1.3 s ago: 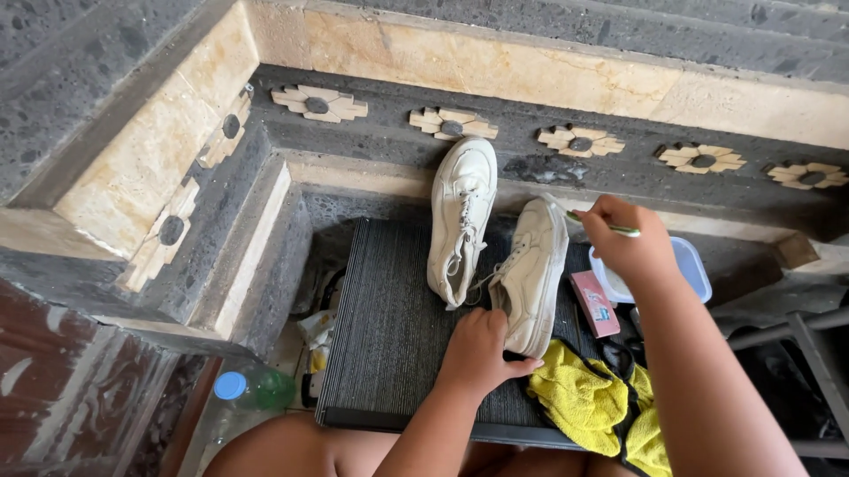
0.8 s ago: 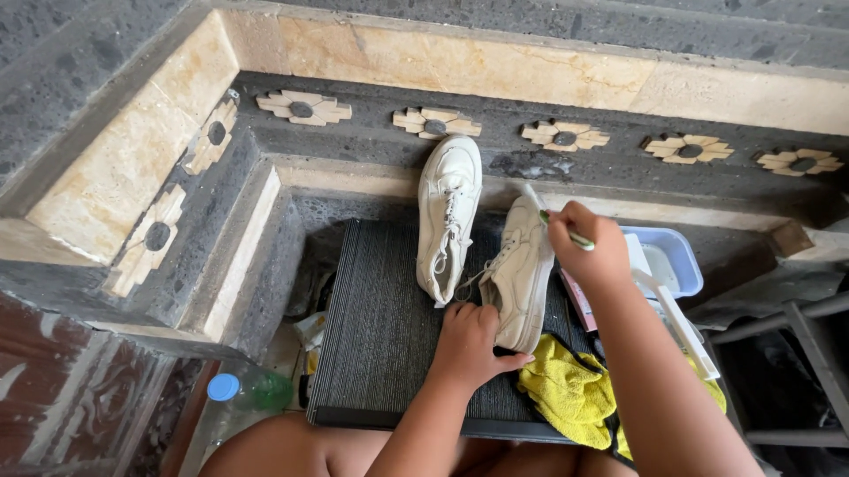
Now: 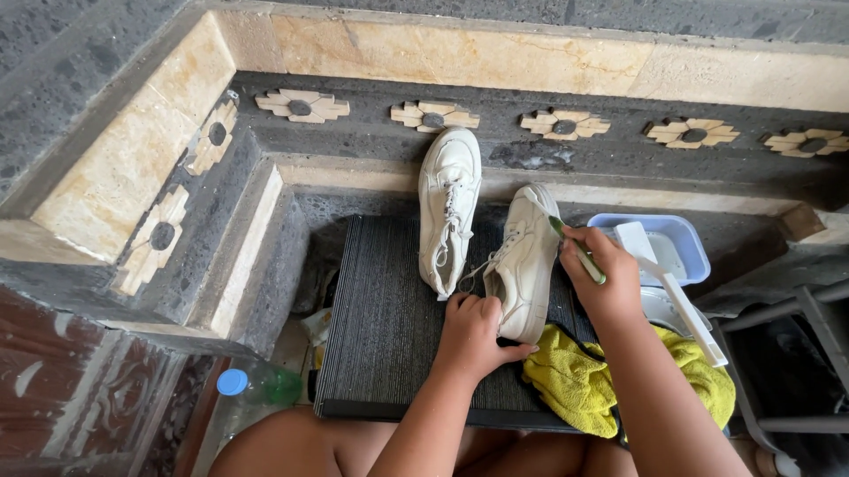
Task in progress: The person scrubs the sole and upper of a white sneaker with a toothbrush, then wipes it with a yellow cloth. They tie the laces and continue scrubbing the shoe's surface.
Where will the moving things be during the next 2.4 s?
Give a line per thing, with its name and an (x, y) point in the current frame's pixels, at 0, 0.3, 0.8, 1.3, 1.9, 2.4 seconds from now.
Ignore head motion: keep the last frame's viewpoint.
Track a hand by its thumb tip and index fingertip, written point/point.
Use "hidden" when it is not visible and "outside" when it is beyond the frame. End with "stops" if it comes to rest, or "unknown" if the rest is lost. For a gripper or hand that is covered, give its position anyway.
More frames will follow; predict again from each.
green and white toothbrush: (566, 236) (574, 296) (628, 275) (654, 278) (636, 270) (565, 315)
white sneaker: (525, 262) (523, 261) (534, 258) (525, 255) (511, 251) (510, 252)
left hand: (526, 347)/(495, 325) (527, 348)/(491, 321) (529, 346)/(511, 303) (522, 339)/(487, 304) (505, 336)/(468, 313) (507, 340)/(468, 305)
right hand: (570, 243)/(565, 234) (588, 305)/(573, 298) (636, 294)/(627, 279) (667, 293)/(655, 273) (682, 312)/(657, 288) (603, 318)/(584, 311)

